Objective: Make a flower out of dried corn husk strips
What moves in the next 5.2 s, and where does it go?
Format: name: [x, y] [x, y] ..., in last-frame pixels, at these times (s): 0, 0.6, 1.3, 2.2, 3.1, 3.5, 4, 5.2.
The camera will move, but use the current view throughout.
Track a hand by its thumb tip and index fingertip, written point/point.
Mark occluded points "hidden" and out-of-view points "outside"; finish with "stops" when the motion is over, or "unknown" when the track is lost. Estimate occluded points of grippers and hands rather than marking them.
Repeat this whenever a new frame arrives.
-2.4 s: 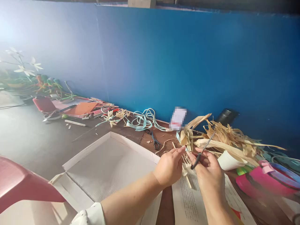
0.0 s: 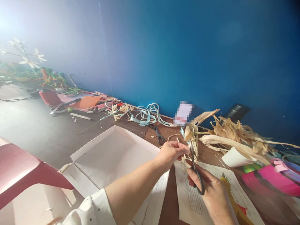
black-handled scissors: [195, 167] [195, 167] [196, 168] [202, 168] [207, 162] [196, 169] [195, 171] [195, 172]
small dried corn husk strip: [187, 151] [187, 151] [188, 151] [188, 151] [190, 150] [188, 145] stops
left hand: [192, 149]/[189, 151] [190, 148]/[188, 150] [191, 148]/[188, 151] [191, 149]/[187, 151] [193, 152]/[190, 150] [191, 146]/[186, 146] [191, 145]/[187, 145] [187, 145]/[184, 145]
right hand: [188, 171]/[186, 161] [189, 171]/[186, 161] [189, 172]/[186, 163] [195, 170]/[193, 166] [198, 164]/[198, 156] [189, 171]/[187, 165] [190, 173]/[187, 167] [190, 174]/[187, 167]

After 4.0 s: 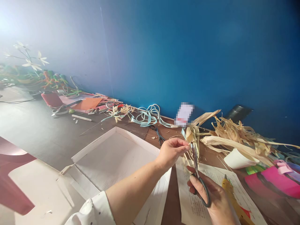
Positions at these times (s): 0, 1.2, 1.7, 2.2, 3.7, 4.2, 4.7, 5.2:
small dried corn husk strip: [190, 146] [188, 146] [189, 148] [189, 150] [191, 155] [191, 156] [191, 155] [189, 152]
left hand: [193, 146]/[188, 146] [188, 146]/[185, 146] [190, 147]/[188, 149] [191, 148]/[187, 150] [193, 151]/[190, 154] [193, 152]/[191, 154] [193, 152]/[190, 154] [193, 150]/[188, 151]
right hand: [192, 175]/[188, 169] [192, 176]/[189, 169] [190, 174]/[187, 168] [189, 175]/[185, 167] [190, 172]/[187, 169] [190, 171]/[187, 168] [189, 172]/[188, 169] [194, 174]/[194, 176]

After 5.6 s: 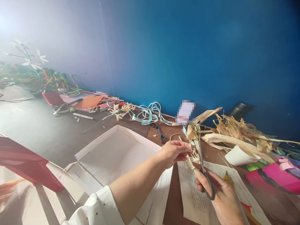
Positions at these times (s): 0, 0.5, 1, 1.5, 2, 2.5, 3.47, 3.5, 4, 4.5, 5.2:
black-handled scissors: [203, 169] [200, 170] [202, 174] [199, 175] [199, 178] [200, 184] [200, 184] [200, 184] [212, 176] [235, 182] [235, 187]
small dried corn husk strip: [191, 148] [191, 146] [189, 143] [189, 147] [187, 150] [185, 155] [185, 155] [185, 155] [186, 151] [189, 166] [189, 160]
left hand: [194, 147]/[191, 148] [195, 147]/[190, 150] [190, 143]/[187, 146] [191, 147]/[185, 148] [185, 148]/[181, 147] [183, 151]/[179, 149] [182, 151]/[179, 149] [182, 151]/[179, 149] [184, 149]/[182, 149] [189, 171]/[187, 169] [185, 162]/[185, 160]
right hand: [196, 172]/[194, 169] [194, 173]/[192, 166] [197, 176]/[192, 170] [195, 177]/[189, 171] [196, 180]/[188, 173] [194, 187]/[188, 179] [194, 187]/[189, 180] [194, 187]/[189, 180] [206, 180]/[200, 171] [224, 185]/[221, 173] [225, 186]/[221, 176]

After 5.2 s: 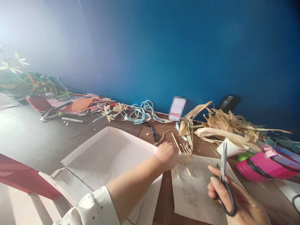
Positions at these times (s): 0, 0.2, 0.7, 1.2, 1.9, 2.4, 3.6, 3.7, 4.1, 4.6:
black-handled scissors: [223, 179] [219, 178] [212, 173] [213, 178] [213, 180] [209, 176] [191, 144] [191, 144] [192, 147] [184, 161]
small dried corn husk strip: [181, 156] [180, 154] [180, 148] hidden hidden hidden hidden hidden hidden hidden
thin dried corn husk strip: hidden hidden hidden hidden hidden [188, 158] [186, 157] [186, 158] [180, 145] [178, 139]
left hand: [177, 158]/[177, 156] [175, 156]/[176, 155] [178, 149]/[178, 150] [175, 142]/[178, 142] [176, 151]/[176, 152] [177, 147]/[178, 148] [184, 153]/[181, 152] [184, 154]/[181, 153] [180, 140]/[178, 143] [180, 136]/[176, 138]
right hand: [213, 179]/[211, 169] [210, 178]/[208, 168] [203, 172]/[202, 165] [204, 177]/[202, 170] [204, 180]/[201, 173] [199, 175]/[198, 169] [182, 150]/[183, 138] [182, 151]/[183, 138] [184, 147]/[184, 143] [178, 162]/[176, 155]

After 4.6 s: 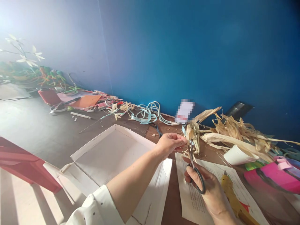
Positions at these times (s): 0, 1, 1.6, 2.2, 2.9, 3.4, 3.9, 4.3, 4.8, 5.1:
black-handled scissors: [193, 166] [194, 166] [194, 166] [199, 165] [202, 162] [199, 164] [201, 168] [207, 172] [215, 174] [217, 176]
thin dried corn husk strip: [188, 143] [188, 144] [188, 144] [188, 146] [188, 147] [188, 145] [189, 148] [193, 155] [195, 160] [195, 160]
left hand: [191, 140]/[186, 142] [192, 141]/[187, 144] [192, 141]/[186, 143] [191, 142]/[186, 144] [191, 144]/[187, 143] [188, 142]/[185, 144] [190, 144]/[184, 145] [193, 150]/[187, 151] [192, 155]/[187, 156] [191, 157]/[187, 157]
right hand: [188, 167]/[185, 159] [186, 170]/[185, 160] [186, 169]/[185, 162] [191, 167]/[189, 162] [194, 163]/[193, 158] [192, 167]/[190, 161] [194, 176]/[192, 162] [199, 175]/[194, 168] [208, 182]/[203, 172] [210, 181]/[206, 176]

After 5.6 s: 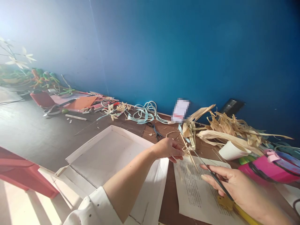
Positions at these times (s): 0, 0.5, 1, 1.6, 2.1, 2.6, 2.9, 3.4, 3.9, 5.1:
black-handled scissors: [211, 173] [211, 167] [202, 153] [202, 152] [194, 138] [194, 130] [192, 132] [193, 134] [192, 135] [182, 135]
thin dried corn husk strip: [190, 157] [190, 154] [190, 152] [189, 150] [184, 140] [184, 138] [183, 135] [183, 135] [181, 132] [176, 127]
left hand: [189, 156]/[183, 155] [187, 146]/[184, 148] [192, 151]/[190, 152] [191, 149]/[188, 151] [185, 138]/[181, 139] [187, 131]/[182, 134] [185, 133]/[181, 136] [184, 134]/[180, 136] [181, 129]/[177, 134] [177, 126]/[177, 129]
right hand: [204, 177]/[200, 172] [206, 175]/[201, 163] [191, 152]/[194, 147] [190, 151]/[196, 146] [184, 134]/[190, 131] [185, 129]/[189, 128] [184, 130]/[188, 128] [184, 131]/[187, 129] [184, 132]/[187, 130] [177, 136]/[176, 134]

